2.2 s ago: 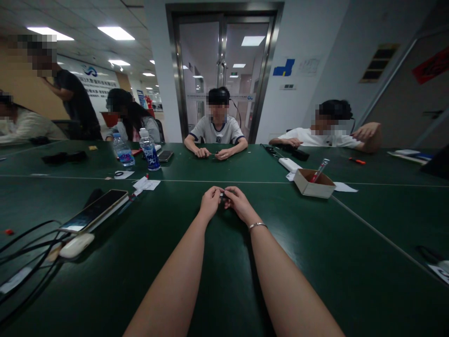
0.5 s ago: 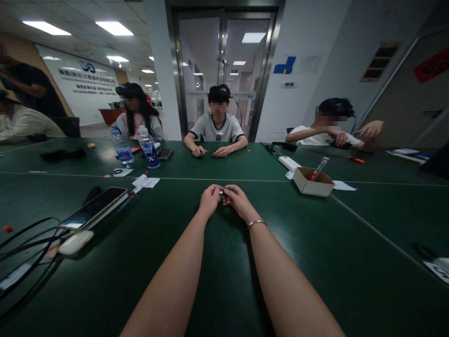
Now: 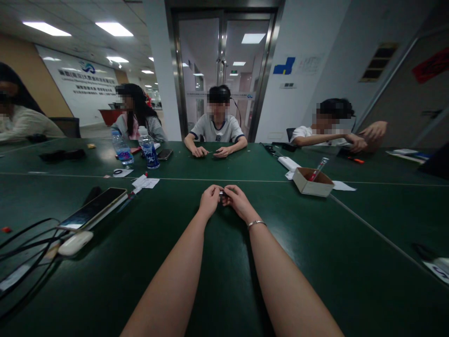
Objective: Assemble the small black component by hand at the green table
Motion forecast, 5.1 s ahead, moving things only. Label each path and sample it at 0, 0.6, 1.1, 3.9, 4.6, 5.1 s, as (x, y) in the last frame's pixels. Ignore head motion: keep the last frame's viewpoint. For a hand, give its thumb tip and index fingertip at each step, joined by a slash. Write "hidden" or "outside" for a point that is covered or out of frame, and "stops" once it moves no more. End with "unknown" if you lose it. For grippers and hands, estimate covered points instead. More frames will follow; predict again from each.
small black component with metal end: (222, 194) (223, 194) (223, 193) (248, 201) (228, 195) (227, 195)
left hand: (219, 188)/(223, 191) (219, 188)/(223, 191) (219, 188)/(223, 191) (136, 223)/(133, 206) (224, 196)/(226, 193) (221, 193)/(222, 194)
right hand: (223, 191)/(226, 188) (223, 192)/(225, 188) (223, 194)/(225, 188) (245, 208)/(244, 201) (228, 200)/(227, 196) (229, 194)/(230, 189)

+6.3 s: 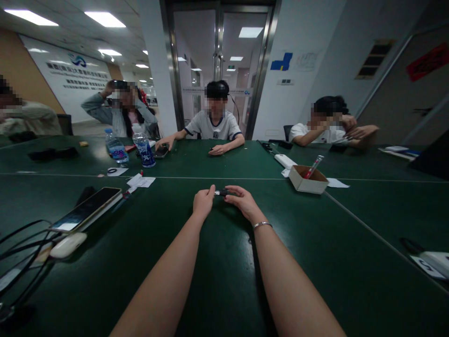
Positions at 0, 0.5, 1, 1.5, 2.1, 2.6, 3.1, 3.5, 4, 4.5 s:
left hand: (214, 185)/(214, 200) (214, 186)/(214, 200) (216, 187)/(216, 198) (215, 190)/(217, 190) stops

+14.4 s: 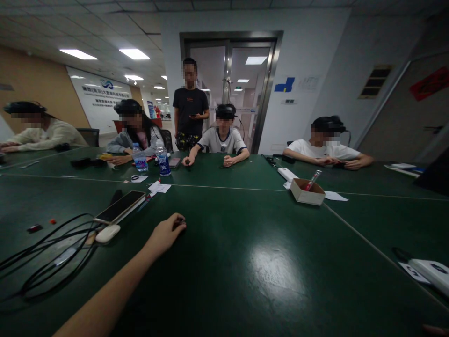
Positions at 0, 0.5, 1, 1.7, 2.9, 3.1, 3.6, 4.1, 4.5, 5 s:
small black component with metal end: (182, 223) (223, 202) (222, 203) (226, 200) stops
left hand: (183, 225)/(185, 222) (226, 203)/(224, 203) (227, 203)/(225, 202) (226, 197)/(226, 195) (226, 198)/(224, 195) (226, 198)/(224, 196) (226, 198)/(224, 196) (225, 197)/(224, 196) (225, 196)/(224, 197) (225, 194)/(222, 203)

